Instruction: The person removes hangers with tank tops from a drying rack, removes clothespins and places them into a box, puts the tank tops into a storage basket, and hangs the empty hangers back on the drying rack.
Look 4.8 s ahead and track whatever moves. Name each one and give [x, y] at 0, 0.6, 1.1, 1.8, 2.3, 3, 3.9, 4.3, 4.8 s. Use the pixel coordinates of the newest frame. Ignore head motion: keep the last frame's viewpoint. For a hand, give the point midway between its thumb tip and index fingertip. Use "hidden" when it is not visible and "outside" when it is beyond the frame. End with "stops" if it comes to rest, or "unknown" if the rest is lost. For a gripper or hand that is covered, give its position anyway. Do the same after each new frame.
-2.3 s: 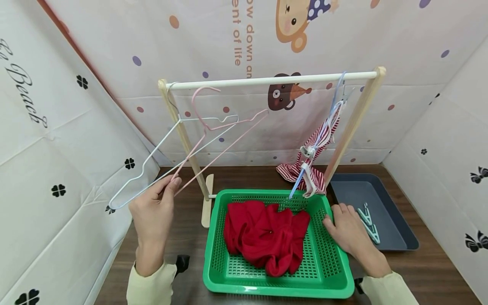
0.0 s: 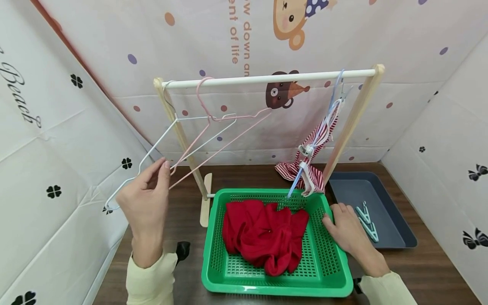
gray clothespin: [305, 150] [305, 150] [305, 150] [305, 150] [305, 150] [305, 150] [296, 147] [292, 144] [286, 141]
left hand: [164, 160] [208, 156] [237, 158] [269, 163] [290, 165] [307, 170] [298, 172] [293, 163] [288, 158]

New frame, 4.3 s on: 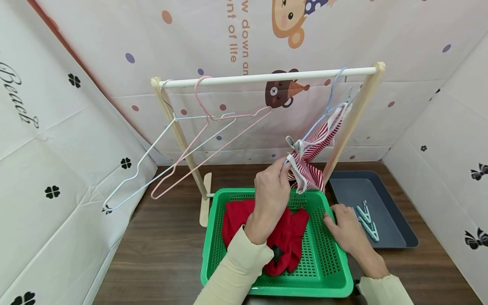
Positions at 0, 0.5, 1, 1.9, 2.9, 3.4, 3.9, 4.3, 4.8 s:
blue wire hanger: [319, 128] [317, 127] [314, 125] [296, 121] [280, 142] [274, 154] [273, 167] [273, 173] [271, 181]
red and white striped tank top: [311, 152] [309, 154] [306, 154] [294, 157] [281, 169] [275, 179] [272, 184] [273, 187] [271, 189]
gray clothespin: [351, 96] [353, 98] [351, 95] [337, 89] [327, 117] [322, 135] [321, 153] [320, 167] [317, 178]
gray clothespin: [292, 143] [286, 140] [281, 138] [250, 138] [231, 155] [223, 166] [224, 175] [223, 178] [219, 181]
left hand: [292, 163] [287, 158] [282, 155] [252, 155] [230, 171] [224, 182] [223, 190] [219, 192] [216, 194]

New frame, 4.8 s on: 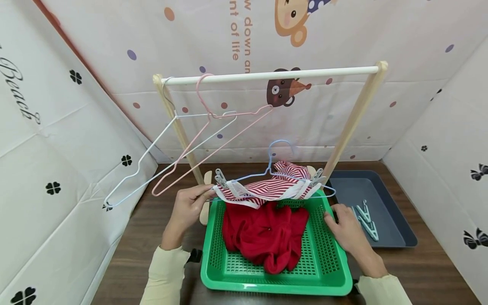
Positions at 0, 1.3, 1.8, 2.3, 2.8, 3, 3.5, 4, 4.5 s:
blue wire hanger: [271, 180] [275, 188] stops
gray clothespin: [318, 177] [318, 185] stops
gray clothespin: [220, 179] [229, 186] stops
left hand: [216, 192] [225, 197] stops
right hand: [330, 213] [329, 214] [330, 214] [334, 212] [341, 205] [341, 203] [337, 196] [329, 192] [326, 187]

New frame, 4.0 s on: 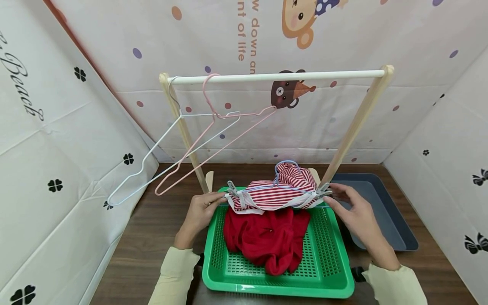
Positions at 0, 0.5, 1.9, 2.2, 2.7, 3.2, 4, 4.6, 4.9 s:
gray clothespin: [323, 191] [323, 190] [325, 189] [331, 187] [335, 186] [358, 186] [379, 206] [383, 216] [384, 219]
right hand: [332, 194] [329, 189] [333, 191] [339, 187] [344, 185] [365, 186] [386, 208] [392, 220] [392, 224]

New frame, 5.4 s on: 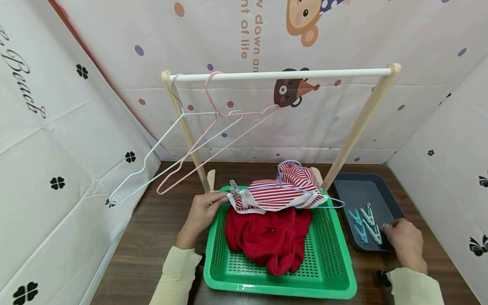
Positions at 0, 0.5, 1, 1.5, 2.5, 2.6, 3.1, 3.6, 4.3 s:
blue wire hanger: [281, 191] [280, 192] [280, 191] [280, 191] [280, 192] [280, 192] [280, 191] [280, 192] [283, 176]
red and white striped tank top: [281, 194] [280, 194] [280, 194] [280, 194] [280, 194] [280, 194] [280, 194] [280, 195] [291, 183]
right hand: [397, 232] [397, 233] [395, 235] [395, 233] [368, 193] [361, 191] [347, 189] [306, 194] [260, 197]

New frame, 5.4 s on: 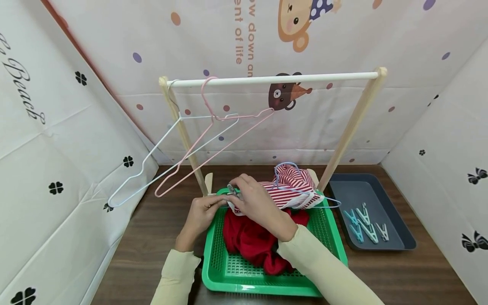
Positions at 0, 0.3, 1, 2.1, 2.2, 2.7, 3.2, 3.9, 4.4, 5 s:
blue wire hanger: [278, 191] [278, 190] [278, 190] [278, 189] [280, 187] [277, 170] [275, 181] [277, 193] stops
red and white striped tank top: [284, 194] [283, 193] [283, 193] [288, 192] [289, 192] [296, 184] [266, 195] [276, 195] stops
gray clothespin: [232, 190] [232, 191] [233, 190] [237, 185] [240, 184] [256, 184] [273, 187] [304, 184] [330, 181] [364, 181]
right hand: [229, 193] [230, 195] [231, 193] [234, 190] [237, 190] [254, 191] [271, 193] [304, 188] [332, 184] [367, 182]

